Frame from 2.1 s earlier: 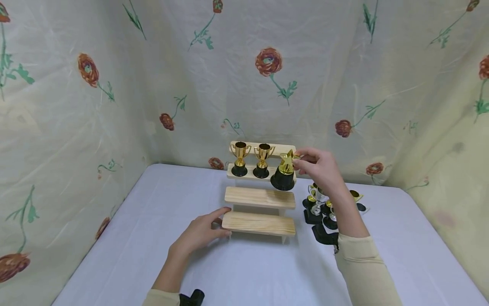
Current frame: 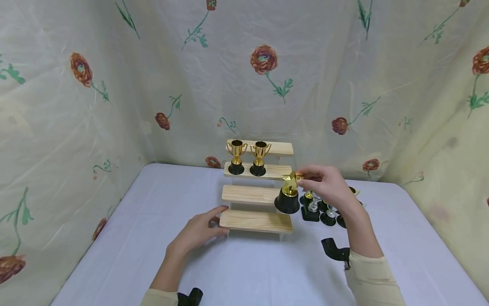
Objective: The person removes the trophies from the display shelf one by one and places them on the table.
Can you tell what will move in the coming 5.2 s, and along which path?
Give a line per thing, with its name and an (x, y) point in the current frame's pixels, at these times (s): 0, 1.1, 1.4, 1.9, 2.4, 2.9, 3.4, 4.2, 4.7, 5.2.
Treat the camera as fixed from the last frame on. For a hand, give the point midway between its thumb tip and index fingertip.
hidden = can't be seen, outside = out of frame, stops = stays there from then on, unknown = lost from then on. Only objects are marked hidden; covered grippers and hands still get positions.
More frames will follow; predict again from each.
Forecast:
gold star trophy with black base: (289, 195) (301, 203) (304, 206) (308, 209) (308, 214) (310, 216) (312, 217) (316, 218) stops
right hand: (302, 177) (314, 186) (316, 187) (321, 191) (321, 196) (323, 198) (324, 199) (326, 202) (328, 205) (327, 207)

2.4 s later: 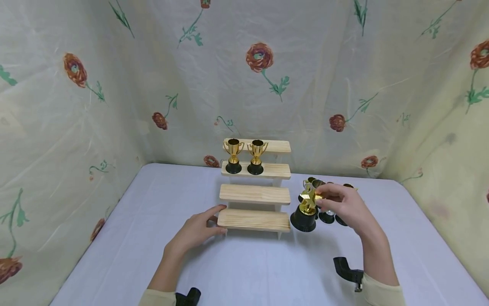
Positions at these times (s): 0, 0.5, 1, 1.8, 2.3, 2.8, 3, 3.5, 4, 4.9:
gold star trophy with black base: (306, 212) (308, 214) (309, 214) (314, 216) (315, 218) stops
right hand: (319, 193) (320, 196) (321, 197) (324, 200) (326, 203) (325, 204) (325, 205) (325, 205) (326, 205) (327, 209)

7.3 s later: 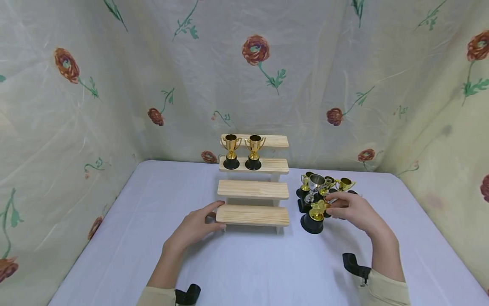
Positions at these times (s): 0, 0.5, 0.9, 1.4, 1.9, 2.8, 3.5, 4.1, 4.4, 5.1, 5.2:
right hand: (328, 202) (329, 197) (329, 196) (323, 191) (317, 188) (309, 181) (302, 174) (295, 166) (295, 163) (289, 151) (288, 150)

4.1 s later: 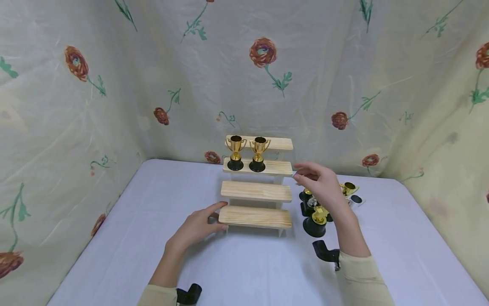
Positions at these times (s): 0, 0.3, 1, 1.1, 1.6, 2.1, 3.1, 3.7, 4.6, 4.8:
small gold cup trophy with black base: (258, 155) (258, 155) (258, 155) (258, 155) (258, 155) (258, 155) (258, 155) (260, 156) (265, 159) (269, 163)
right hand: (299, 169) (299, 165) (294, 154) (292, 153) (287, 151) (284, 151) (275, 146) (275, 149) (281, 151) (284, 153)

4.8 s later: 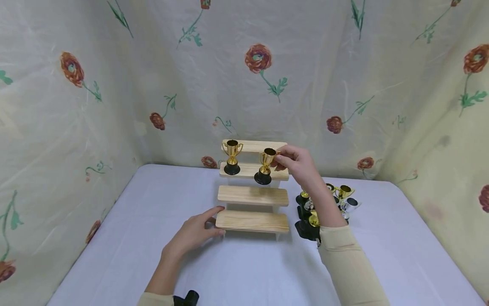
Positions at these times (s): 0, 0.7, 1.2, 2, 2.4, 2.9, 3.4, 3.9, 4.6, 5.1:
small gold cup trophy with black base: (265, 167) (275, 173) (280, 180) (287, 193) (294, 200) (304, 206) (320, 207) (332, 212) (338, 214) (337, 216)
right hand: (280, 156) (289, 162) (295, 170) (302, 182) (307, 188) (318, 195) (332, 197) (344, 201) (349, 204) (350, 206)

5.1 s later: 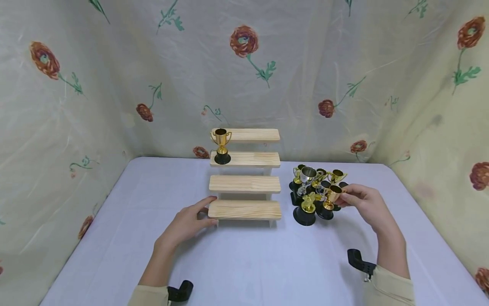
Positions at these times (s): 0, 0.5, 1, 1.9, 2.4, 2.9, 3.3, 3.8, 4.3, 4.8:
small gold cup trophy with black base: (329, 202) (329, 204) (328, 208) (327, 210) (322, 213) stops
right hand: (342, 191) (341, 193) (340, 196) (340, 197) (343, 196) (344, 189) (334, 186) (315, 183) (298, 179) (284, 173)

